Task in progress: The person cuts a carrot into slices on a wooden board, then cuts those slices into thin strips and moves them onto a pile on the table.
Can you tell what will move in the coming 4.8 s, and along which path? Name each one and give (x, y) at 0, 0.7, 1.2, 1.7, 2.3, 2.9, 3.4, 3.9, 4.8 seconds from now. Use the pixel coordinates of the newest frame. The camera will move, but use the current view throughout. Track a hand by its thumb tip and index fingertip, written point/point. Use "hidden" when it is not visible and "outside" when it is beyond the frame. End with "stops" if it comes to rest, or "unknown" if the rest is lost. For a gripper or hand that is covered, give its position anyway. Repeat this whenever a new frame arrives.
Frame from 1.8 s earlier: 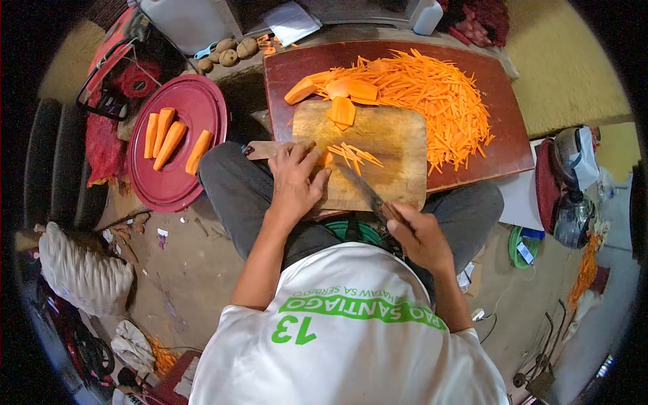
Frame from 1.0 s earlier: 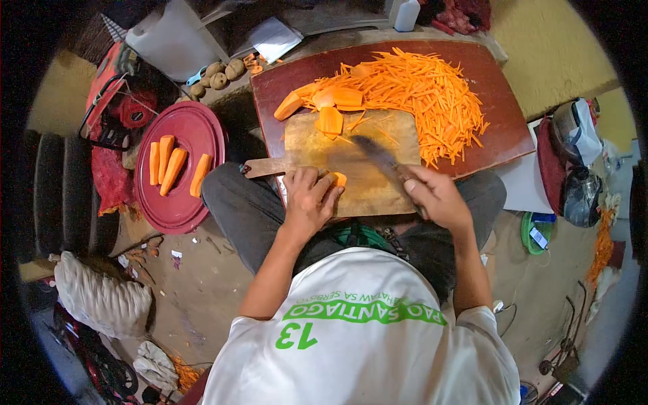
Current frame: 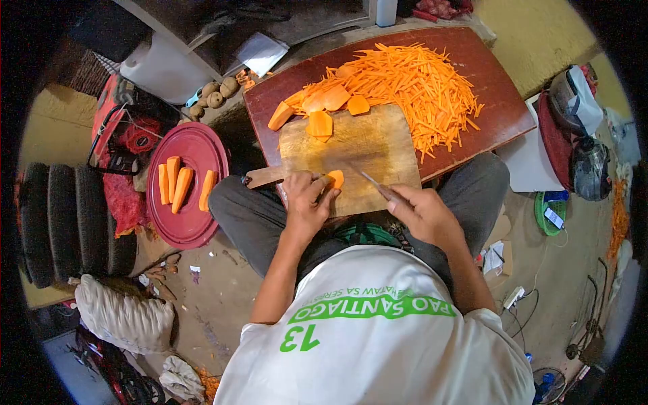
kitchen knife: (379, 186) (360, 191) (345, 181) (342, 180) (345, 189) (336, 180) (343, 190) (339, 189) (319, 175)
left hand: (336, 194)/(330, 181) (336, 197)/(338, 181) (335, 196)/(340, 177) (330, 200)/(336, 179) (328, 202)/(332, 181) (327, 201)/(328, 184) (327, 205)/(327, 184) (327, 207)/(326, 186) (326, 201)/(326, 185)
right hand: (390, 205)/(387, 195) (380, 221)/(378, 201) (363, 203)/(362, 189) (358, 197)/(358, 184) (358, 207)/(356, 199) (350, 195)/(349, 184) (355, 206)/(354, 195) (354, 207)/(353, 198) (339, 192)/(335, 182)

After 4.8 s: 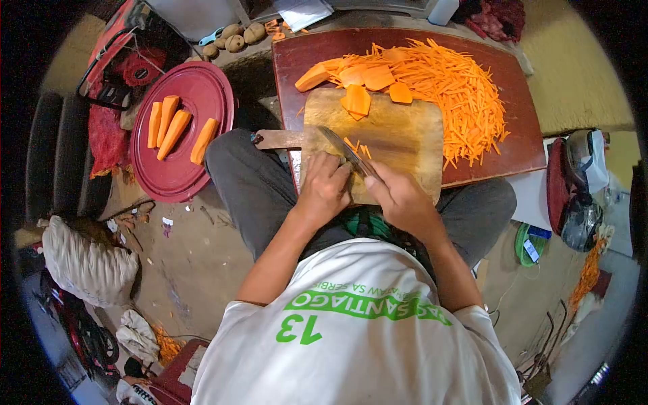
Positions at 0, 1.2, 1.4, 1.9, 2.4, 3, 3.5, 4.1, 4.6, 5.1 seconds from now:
kitchen knife: (351, 156) (394, 165) (433, 140) (491, 113) (461, 141) (390, 181) (386, 185) (368, 155) (372, 159) (380, 171)
squarish carrot slice: (400, 93) (400, 93) (400, 93) (402, 97) (404, 102) (362, 162) (365, 157) (359, 152) (362, 157) (361, 159)
left hand: (344, 183)/(350, 167) (336, 163)/(337, 157) (358, 154)/(360, 138) (410, 106)/(413, 92) (403, 95)/(398, 92) (361, 177)/(354, 165) (368, 183)/(365, 166) (364, 178)/(367, 161) (358, 182)/(365, 162) (353, 188)/(363, 162)
right hand: (371, 181)/(365, 168) (412, 187)/(406, 177) (449, 164)/(443, 152) (498, 135)/(497, 123) (475, 162)/(463, 160) (403, 209)/(403, 196) (398, 222)/(400, 196) (383, 185)/(381, 168) (388, 184)/(385, 171) (390, 196)/(388, 181)

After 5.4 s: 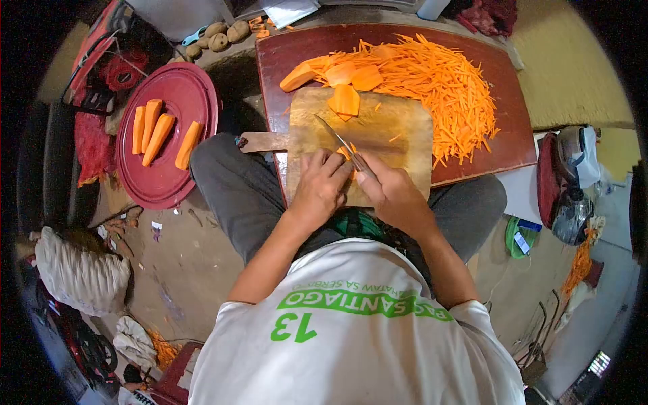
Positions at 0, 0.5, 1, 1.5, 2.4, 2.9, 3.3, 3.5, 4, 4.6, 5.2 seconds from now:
kitchen knife: (346, 148) (350, 155) (360, 175) (370, 184) (365, 184) (361, 180) (359, 177) (348, 165) (338, 157) (349, 174) (374, 162)
squarish carrot slice: (346, 159) (348, 162) (348, 166) (347, 164) (345, 165) (344, 168) (345, 170) (347, 174) (345, 173) hidden hidden
left hand: (341, 191)/(352, 165) (337, 190)/(348, 167) (337, 189)/(347, 168) (336, 190)/(344, 169) (337, 190)/(343, 168) (336, 194)/(343, 168) (336, 191)/(341, 169) (336, 191)/(341, 169) (333, 189)/(338, 169) (332, 183)/(335, 171) (321, 160)/(321, 154)
right hand: (362, 180)/(357, 163) (369, 181)/(362, 168) (372, 196)/(367, 180) (385, 209)/(380, 193) (379, 206)/(374, 190) (370, 202)/(367, 184) (377, 203)/(371, 190) (363, 191)/(359, 177) (356, 182)/(352, 168) (366, 196)/(360, 182) (391, 192)/(388, 175)

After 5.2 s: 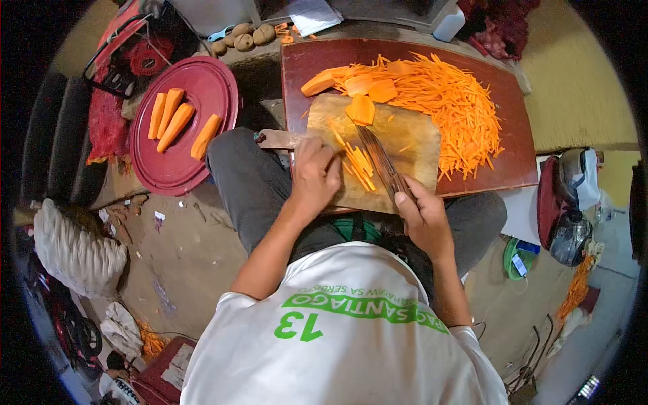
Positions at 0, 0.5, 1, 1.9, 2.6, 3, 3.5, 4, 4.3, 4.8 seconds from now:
kitchen knife: (385, 167) (392, 197) (373, 183) (502, 131) (455, 146) (446, 156) (470, 175) (443, 164) (420, 165) (416, 168)
stack of carrot slices: (361, 109) (361, 109) (361, 109) (361, 109) (361, 109) (361, 109) (361, 109) (362, 106) (362, 113) (375, 165)
bunch of thin carrot strips: (357, 165) (363, 170) (372, 164) hidden hidden hidden hidden hidden hidden hidden
left hand: (335, 162)/(335, 156) (336, 167)/(345, 157) (318, 162)/(320, 152) (331, 167)/(334, 158) (330, 168)/(335, 157) (382, 162)/(380, 149) (457, 131)/(469, 121) (373, 119)/(378, 90) (365, 127)/(368, 101) (380, 185)/(374, 161)
right hand: (399, 195)/(396, 181) (402, 228)/(404, 207) (388, 210)/(384, 194) (515, 140)/(506, 129) (462, 160)/(457, 152) (447, 193)/(457, 172) (459, 203)/(471, 183) (449, 199)/(448, 183) (428, 196)/(428, 176) (429, 201)/(426, 180)

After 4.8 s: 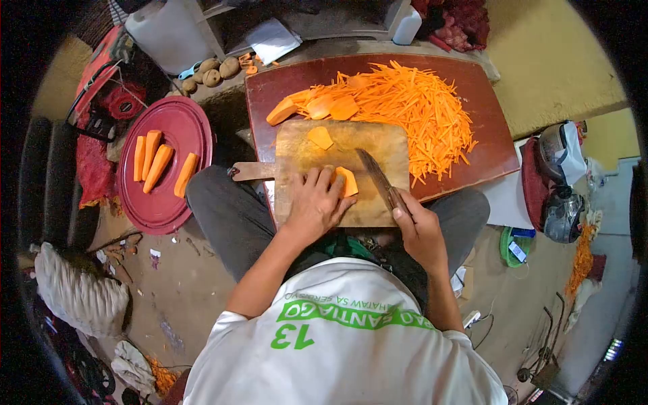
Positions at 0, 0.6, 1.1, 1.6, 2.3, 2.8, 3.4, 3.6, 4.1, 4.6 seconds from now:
kitchen knife: (381, 180) (381, 216) (371, 189) (363, 190) (370, 207) (359, 196) (353, 185) (366, 209) (358, 205) (348, 193)
left hand: (351, 201)/(341, 179) (356, 203)/(352, 188) (343, 208)/(351, 188) (341, 207)/(353, 187) (340, 211)/(352, 192) (342, 211)/(350, 194) (340, 214)/(349, 195) (340, 215)/(349, 196) (339, 218)/(347, 199) (339, 212)/(347, 198)
right hand: (398, 210)/(393, 190) (391, 245)/(392, 219) (384, 219)/(382, 204) (372, 218)/(374, 200) (381, 233)/(381, 214) (368, 225)/(370, 208) (363, 210)/(364, 189) (376, 235)/(377, 217) (363, 228)/(363, 208) (357, 216)/(356, 196)

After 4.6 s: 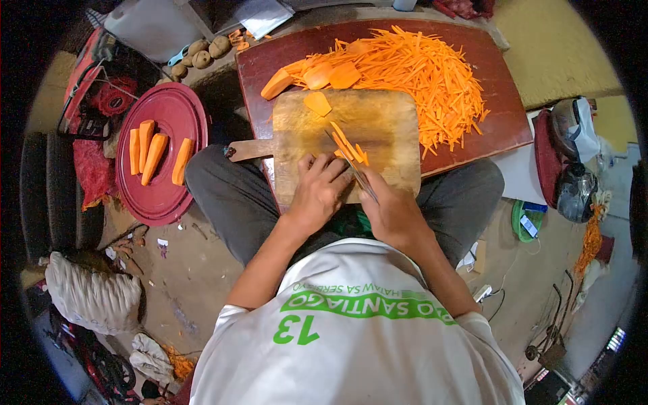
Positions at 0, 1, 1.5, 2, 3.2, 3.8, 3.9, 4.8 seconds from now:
kitchen knife: (353, 167) (349, 160) (345, 158) (349, 167) (341, 160) (346, 165) (349, 171) (368, 191)
stack of carrot slices: (341, 157) (341, 162) (341, 163) (341, 163) (341, 167) (344, 173) (345, 174) hidden
bunch of thin carrot strips: (350, 146) (350, 146) (350, 146) (350, 146) (350, 146) (350, 146) (350, 146) (348, 167)
left hand: (345, 188)/(352, 173) (339, 190)/(348, 173) (338, 193)/(346, 175) (339, 190)/(346, 173) (337, 187)/(341, 176) (336, 188)/(341, 175) (336, 188)/(340, 175) (317, 160)/(314, 154)
right hand: (364, 193)/(363, 171) (361, 186)/(360, 163) (362, 184)/(360, 167) (365, 198)/(365, 179) (359, 188)/(356, 168) (365, 191)/(358, 172) (368, 196)/(362, 176) (380, 208)/(375, 187)

